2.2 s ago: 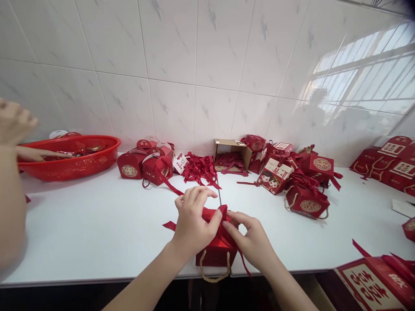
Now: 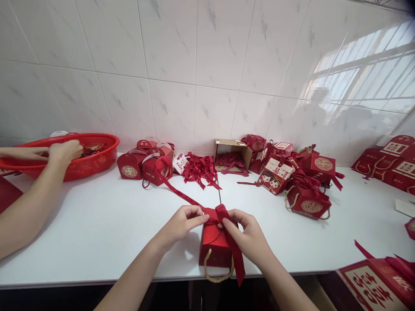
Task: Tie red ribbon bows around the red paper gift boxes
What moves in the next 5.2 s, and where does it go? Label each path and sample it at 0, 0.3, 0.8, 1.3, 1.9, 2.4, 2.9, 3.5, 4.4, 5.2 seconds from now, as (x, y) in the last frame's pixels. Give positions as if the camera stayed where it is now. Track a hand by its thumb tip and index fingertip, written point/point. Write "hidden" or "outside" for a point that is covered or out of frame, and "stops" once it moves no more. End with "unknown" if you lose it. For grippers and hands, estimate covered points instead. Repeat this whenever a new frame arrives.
red satin ribbon: (222, 218) (216, 216) (224, 211) (222, 216) (222, 215) (222, 215) (222, 213) (222, 218) (225, 220) (221, 230)
left hand: (211, 215)/(199, 226) (219, 212)/(212, 227) (235, 187)/(237, 189) (220, 218)/(221, 218) (221, 220)/(221, 219) (221, 219)/(221, 223) (221, 218)/(221, 221) (219, 219)/(221, 220) (221, 217)/(221, 220) (219, 221)/(219, 226)
right hand: (223, 219)/(218, 223) (220, 220)/(217, 224) (220, 217)/(221, 232) (223, 216)/(224, 234) (225, 215)/(231, 223) (225, 214)/(229, 220) (227, 216)/(225, 216) (225, 222)/(220, 218) (224, 216)/(218, 222) (234, 247)/(233, 245)

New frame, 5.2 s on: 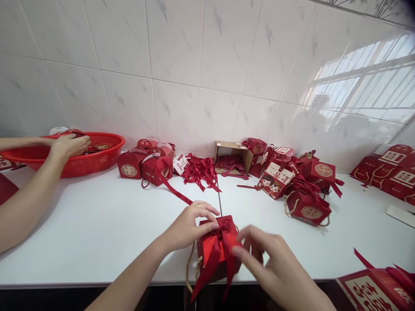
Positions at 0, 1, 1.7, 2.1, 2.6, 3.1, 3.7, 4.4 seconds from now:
red satin ribbon: (221, 234) (219, 235) (220, 235) (222, 233) (220, 233) (225, 230) (231, 235) (226, 231)
left hand: (219, 225)/(219, 230) (215, 221)/(217, 221) (211, 238)/(214, 230) (220, 233)/(212, 235) (220, 222)/(208, 230) (228, 218)/(214, 225) (231, 225)/(220, 228) (226, 228)/(223, 229)
right hand: (235, 252)/(234, 250) (233, 239)/(210, 243) (229, 241)/(211, 246) (228, 243)/(211, 247) (231, 240)/(213, 245) (235, 228)/(231, 223) (240, 222)/(238, 224) (240, 229)/(236, 215)

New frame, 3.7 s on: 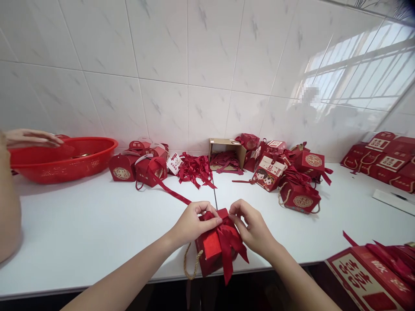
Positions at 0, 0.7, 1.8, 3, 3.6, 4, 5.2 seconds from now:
red gift box with rope handle: (217, 245) (217, 244) (217, 244) (216, 244) (215, 243) (215, 243) (216, 236)
red satin ribbon: (224, 228) (220, 226) (218, 227) (214, 224) (212, 225) (212, 225) (218, 223)
left hand: (224, 219)/(213, 223) (219, 222)/(216, 223) (219, 222)/(216, 223) (217, 211)/(207, 220) (211, 212)/(202, 221) (212, 212)/(199, 222) (194, 235)/(197, 218)
right hand: (233, 215)/(231, 218) (233, 222)/(229, 209) (233, 219)/(235, 227) (211, 222)/(212, 222) (213, 225)/(216, 228) (213, 224)/(217, 229) (227, 259)/(228, 204)

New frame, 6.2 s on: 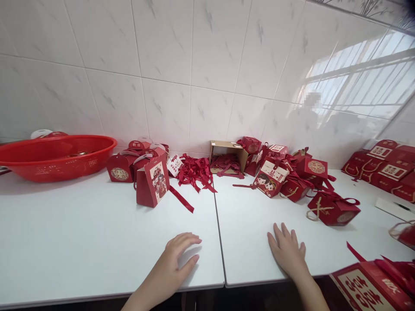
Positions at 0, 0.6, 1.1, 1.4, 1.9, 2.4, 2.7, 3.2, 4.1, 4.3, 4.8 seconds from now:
red gift box with wedding couple illustration: (153, 181) (153, 181) (150, 180) (157, 172) (176, 159) (172, 157) (175, 163) (177, 170) (151, 152) stops
left hand: (195, 255)/(202, 242) (165, 200)/(163, 191) (155, 172)/(146, 156) (156, 156)/(152, 145) (171, 141)/(149, 114) (168, 144)/(167, 137) (169, 144)/(172, 149) (184, 147)/(182, 146) (147, 129)/(141, 125) (149, 130)/(144, 127) (152, 130)/(145, 129)
right hand: (269, 234)/(274, 225) (224, 238)/(224, 236) (221, 163)/(215, 163) (194, 162)/(199, 150) (193, 151)/(215, 125) (200, 152)/(200, 138) (200, 152)/(203, 148) (200, 147)/(206, 150) (245, 183)/(243, 178) (252, 184)/(258, 185) (252, 185)/(256, 186)

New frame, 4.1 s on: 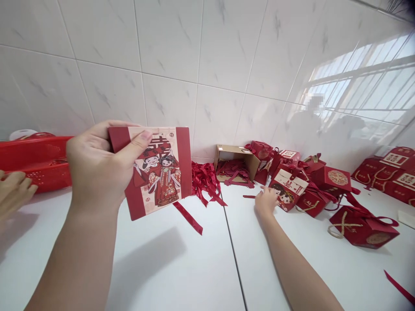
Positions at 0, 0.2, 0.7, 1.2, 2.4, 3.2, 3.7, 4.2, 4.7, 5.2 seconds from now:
red gift box with wedding couple illustration: (156, 170) (157, 171) (160, 173) (164, 175) (240, 231) (245, 240) (205, 206) (212, 203) (218, 208) (225, 203)
dark red handle strap: (250, 197) (250, 197) (253, 197) (249, 194) hidden hidden hidden (251, 159) (240, 167) (230, 176)
left hand: (151, 135)/(141, 130) (153, 136)/(145, 132) (158, 137)/(148, 135) (163, 140)/(154, 139) (227, 233)/(244, 239) (220, 229)/(238, 238) (210, 175)/(208, 178) (212, 173)/(216, 173) (221, 181)/(228, 180) (226, 186)/(221, 164)
right hand: (259, 194)/(255, 187) (265, 195)/(271, 195) (265, 196)/(269, 197) (257, 186)/(258, 186) (256, 198)/(250, 208) (266, 210)/(268, 223) (301, 169)/(323, 157) (227, 195)/(225, 195) (238, 187)/(233, 189) (238, 177)/(247, 174)

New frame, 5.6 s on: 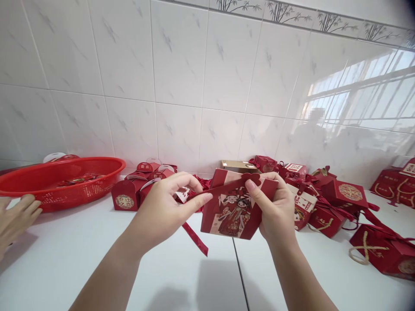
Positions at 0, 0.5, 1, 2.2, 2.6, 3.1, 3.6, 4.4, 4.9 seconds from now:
red gift box with wedding couple illustration: (235, 206) (225, 222) (232, 223) (238, 225) (243, 226) (245, 228) (231, 209) (225, 203) (229, 209)
dark red handle strap: (219, 190) (195, 218) (210, 227) (237, 269) (239, 273) (233, 276) (222, 245) (225, 240) (222, 233)
left hand: (208, 193)/(199, 199) (198, 192)/(203, 189) (218, 217)/(241, 217) (234, 244)/(250, 252) (232, 252)/(260, 233) (232, 259)/(259, 247) (224, 221)/(239, 227) (224, 214)/(239, 220) (220, 216)/(240, 220)
right hand: (250, 184)/(258, 184) (231, 242)/(238, 239) (235, 237)/(245, 233) (248, 240)/(251, 236) (258, 244)/(258, 244) (262, 253)/(260, 256) (239, 232)/(237, 218) (244, 218)/(238, 233) (236, 227)/(236, 213)

